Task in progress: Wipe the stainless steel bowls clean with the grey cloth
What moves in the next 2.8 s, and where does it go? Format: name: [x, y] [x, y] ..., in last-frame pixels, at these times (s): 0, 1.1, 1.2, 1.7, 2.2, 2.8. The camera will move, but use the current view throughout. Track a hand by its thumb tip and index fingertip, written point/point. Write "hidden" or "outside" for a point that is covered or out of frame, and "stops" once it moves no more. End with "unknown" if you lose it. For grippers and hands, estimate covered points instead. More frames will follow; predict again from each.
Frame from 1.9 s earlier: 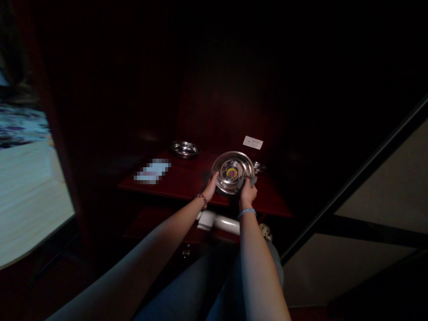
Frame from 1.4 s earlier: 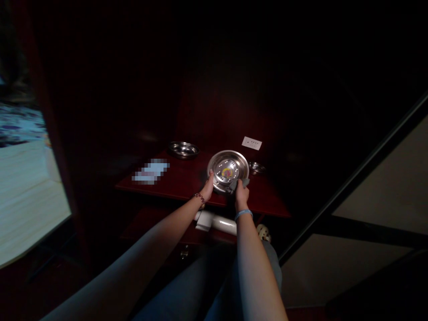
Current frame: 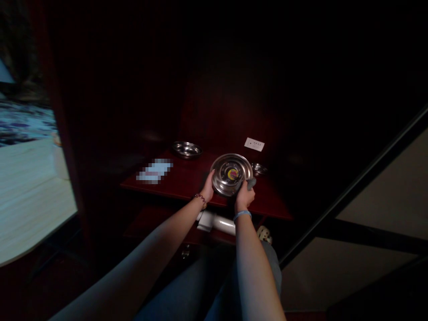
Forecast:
steel bowl with colorful sticker: [231, 174] [235, 170] [236, 170] [235, 172] [233, 172] [213, 163]
grey cloth: [251, 183] [230, 188] [230, 188] [251, 184] [247, 185] [220, 185]
right hand: [245, 182]/[243, 184] [235, 184]/[233, 185] [237, 184]/[234, 185] [249, 182]/[246, 185] [246, 182]/[242, 186] [221, 178]/[221, 187]

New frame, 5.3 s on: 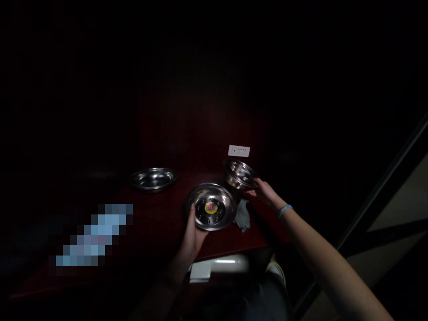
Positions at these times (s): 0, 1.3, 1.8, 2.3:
plain steel bowl: [241, 175] [213, 206] stops
right hand: [253, 180]/[248, 184] [231, 202]/[234, 197] [224, 208]/[222, 221] [224, 211]/[226, 209]

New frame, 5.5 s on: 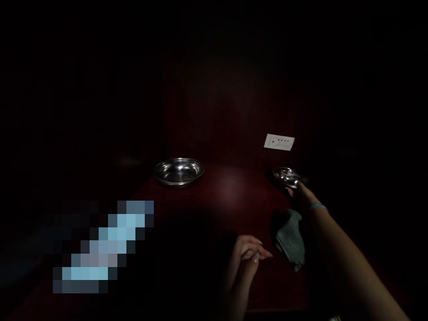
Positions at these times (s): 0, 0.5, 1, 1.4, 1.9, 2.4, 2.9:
plain steel bowl: [179, 170] [179, 170] [179, 170] [184, 170] [185, 173] [205, 150] [266, 232]
grey cloth: [290, 238] [290, 238] [290, 238] [290, 238] [290, 238] [290, 238] [304, 235]
left hand: [263, 258]/[266, 244] [237, 181]/[238, 178] [192, 180]/[184, 183] [191, 177]/[183, 183] [190, 167]/[187, 170] [205, 155]/[204, 157] [258, 266]/[255, 273]

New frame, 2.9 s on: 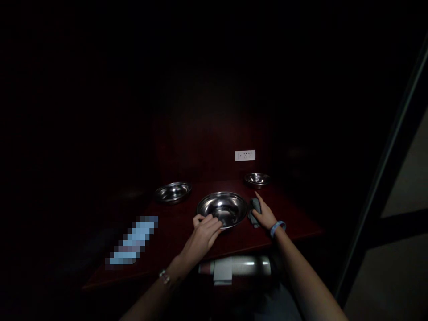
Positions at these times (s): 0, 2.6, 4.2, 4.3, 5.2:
plain steel bowl: [222, 209] [224, 220] [224, 220] [224, 220] [223, 215]
grey cloth: [255, 211] [236, 200] [242, 195] [240, 199] [227, 226]
left hand: [220, 228]/[221, 234] [232, 194]/[236, 195] [216, 193]/[214, 187] [213, 202]/[208, 194] [213, 216]/[211, 206]
right hand: [253, 211]/[255, 193] [242, 198]/[243, 192] [245, 194]/[243, 188] unknown

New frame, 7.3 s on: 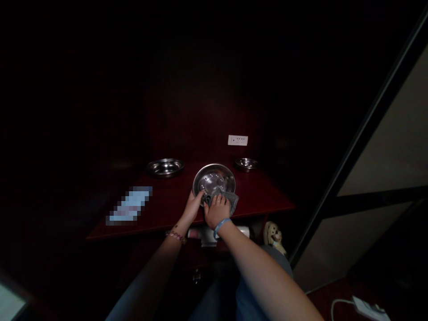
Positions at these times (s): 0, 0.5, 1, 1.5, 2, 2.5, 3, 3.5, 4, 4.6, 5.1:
grey cloth: [224, 201] [219, 203] [218, 199] [234, 195] [232, 199] [227, 201] [224, 200] [226, 199] [230, 194] [231, 188] [231, 187]
right hand: [204, 204]/[215, 196] [197, 215]/[207, 199] [201, 214]/[206, 201] [216, 207]/[226, 194] [212, 206]/[223, 196] [206, 205]/[217, 196] [206, 207]/[208, 198] [207, 202]/[214, 194] [212, 196]/[220, 187] [213, 192]/[221, 182] [212, 193]/[219, 180]

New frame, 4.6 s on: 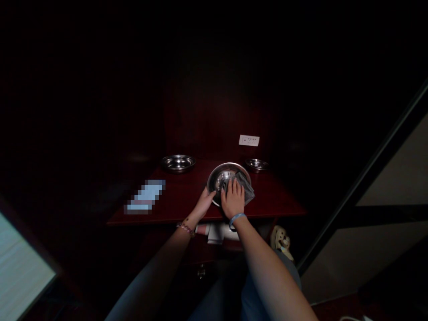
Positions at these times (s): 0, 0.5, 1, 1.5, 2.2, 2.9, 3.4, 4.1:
grey cloth: [241, 187] [241, 186] [232, 184] [229, 191] [225, 201] [242, 195] [246, 197] [242, 197]
right hand: [223, 190]/[230, 180] [222, 190]/[229, 178] [217, 195]/[216, 183] [216, 196]/[214, 190] [222, 195]/[219, 193] [228, 196]/[229, 197] [230, 196]/[231, 197] [230, 200]/[224, 194]

